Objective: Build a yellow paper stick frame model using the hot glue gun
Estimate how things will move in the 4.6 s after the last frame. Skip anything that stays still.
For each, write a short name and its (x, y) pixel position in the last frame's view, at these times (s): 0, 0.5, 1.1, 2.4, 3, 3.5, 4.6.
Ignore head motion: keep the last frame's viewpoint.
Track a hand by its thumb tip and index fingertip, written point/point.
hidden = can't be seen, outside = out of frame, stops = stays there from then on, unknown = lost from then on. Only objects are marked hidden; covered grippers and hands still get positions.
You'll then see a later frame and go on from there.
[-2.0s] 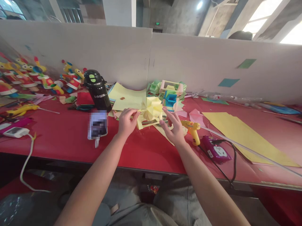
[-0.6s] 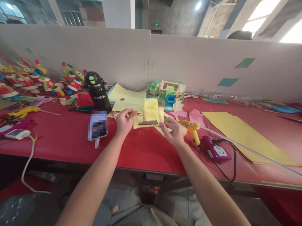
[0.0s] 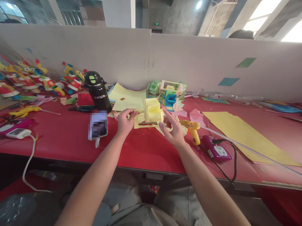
yellow paper wheel model with stick frame: (151, 114) (149, 113) (162, 91) (198, 112) stops
pale yellow cut paper piece: (163, 131) (163, 131) (163, 131) (163, 131) (163, 131) (164, 120) (144, 117)
pale yellow paper sheet: (128, 99) (128, 99) (128, 99) (127, 97) (129, 109) (131, 106) (136, 98)
grey-green handled scissors: (149, 124) (149, 124) (149, 124) (154, 120) (155, 121) (141, 125) (141, 125)
left hand: (136, 111)/(136, 113) (135, 110)/(135, 111) (124, 104)/(129, 104) (127, 101)/(127, 95) (119, 101)/(118, 95) (124, 98)/(124, 92) (133, 105)/(133, 102)
right hand: (160, 123)/(158, 118) (163, 118)/(164, 116) (174, 93)/(175, 101) (159, 121)/(159, 124) (157, 125)/(158, 120) (154, 127)/(155, 123) (149, 129)/(141, 124)

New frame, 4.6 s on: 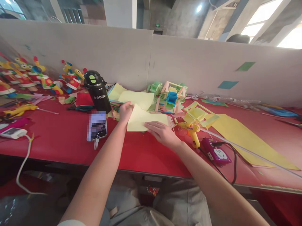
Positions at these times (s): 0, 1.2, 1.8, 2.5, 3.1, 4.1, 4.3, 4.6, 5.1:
pale yellow cut paper piece: (146, 119) (144, 119) (148, 105) (159, 111) (152, 111) (158, 116) (158, 117) (158, 116) (149, 109)
left hand: (133, 106)/(133, 102) (134, 108)/(132, 104) (131, 102)/(126, 98) (143, 111)/(139, 102) (149, 116)/(146, 114) (154, 120)/(152, 118) (155, 122)/(153, 119) (154, 121)/(153, 118) (143, 114)/(143, 111)
right hand: (149, 130)/(141, 126) (158, 125)/(157, 128) (163, 118)/(167, 109) (161, 122)/(160, 118) (161, 122)/(163, 117) (161, 122)/(162, 125) (159, 122)/(162, 125) (162, 122)/(162, 125) (165, 122)/(165, 123)

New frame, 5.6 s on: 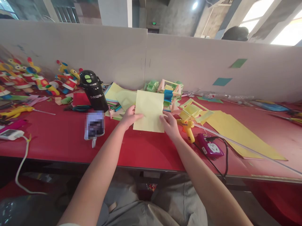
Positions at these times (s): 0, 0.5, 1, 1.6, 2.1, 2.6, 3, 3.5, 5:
pale yellow cut paper piece: (149, 112) (151, 122) (146, 120) (156, 111) (155, 119) (156, 122) (155, 122) (155, 124) (155, 126)
left hand: (145, 115)/(142, 109) (148, 121)/(147, 112) (144, 114)/(142, 111) (146, 109)/(144, 109) (150, 114)/(147, 110) (149, 113)/(145, 110) (146, 110)/(142, 107) (147, 111)/(140, 107) (146, 108)/(141, 108)
right hand: (161, 115)/(160, 113) (160, 117)/(159, 113) (147, 135)/(145, 119) (159, 117)/(158, 116) (158, 117)/(159, 117) (158, 117)/(158, 116) (157, 119)/(158, 116) (160, 116)/(160, 114) (161, 115)/(161, 115)

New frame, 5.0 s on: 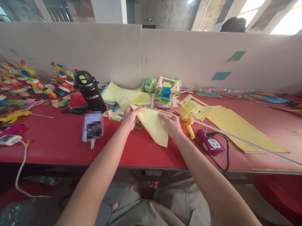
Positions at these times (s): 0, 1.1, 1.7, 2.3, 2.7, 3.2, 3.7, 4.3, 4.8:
pale yellow cut paper piece: (154, 124) (152, 124) (155, 121) (153, 122) (151, 123) (150, 125) (149, 126) (151, 120) (148, 121)
left hand: (143, 107)/(139, 107) (133, 102)/(133, 103) (147, 112)/(145, 111) (143, 109)/(141, 108) (139, 107)/(137, 108) (135, 105)/(134, 108) (129, 102)/(129, 107) (148, 111)/(146, 113) (141, 108)/(140, 112)
right hand: (159, 113)/(159, 113) (156, 115)/(157, 114) (161, 112)/(162, 112) (160, 113)/(160, 113) (157, 115)/(158, 115) (155, 116)/(156, 116) (154, 117)/(156, 117) (160, 113)/(161, 113) (157, 115)/(157, 114)

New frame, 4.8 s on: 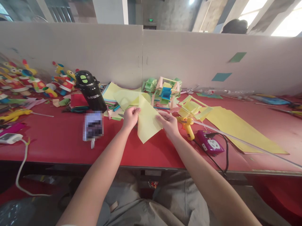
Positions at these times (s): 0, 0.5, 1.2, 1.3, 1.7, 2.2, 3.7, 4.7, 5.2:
pale yellow cut paper piece: (148, 121) (149, 119) (151, 113) (150, 113) (152, 112) (154, 111) stops
left hand: (141, 108)/(141, 112) (145, 112)/(143, 113) (145, 111)/(143, 115) (145, 111)/(143, 115) (145, 111)/(144, 115) (143, 113)/(143, 114) (139, 112)/(141, 116) (145, 113)/(145, 114) (143, 112)/(144, 113)
right hand: (157, 115)/(157, 114) (157, 116)/(158, 116) (161, 113)/(161, 112) (161, 113)/(161, 112) (163, 112)/(164, 111) stops

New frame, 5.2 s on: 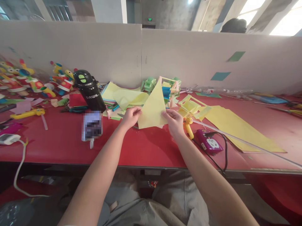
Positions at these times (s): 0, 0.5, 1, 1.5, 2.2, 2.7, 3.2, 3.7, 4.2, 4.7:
pale yellow cut paper piece: (153, 109) (149, 121) (144, 129) (142, 127) (138, 132) (134, 129) (133, 125) (136, 129) (141, 128) (142, 124)
left hand: (143, 112)/(144, 112) (142, 116)/(141, 118) (143, 119)/(142, 122) (140, 116)/(141, 118) (144, 119)/(146, 122) (136, 116)/(139, 118) (133, 114)/(135, 117) (147, 116)/(148, 117) (143, 117)/(143, 118) (135, 116)/(134, 117)
right hand: (163, 111)/(164, 111) (155, 118)/(154, 115) (154, 118)/(154, 116) (162, 113)/(163, 109) (153, 123)/(151, 124) (157, 121)/(156, 123) (159, 116)/(157, 118) (154, 118)/(153, 119) (158, 116)/(156, 117) (163, 113)/(161, 113)

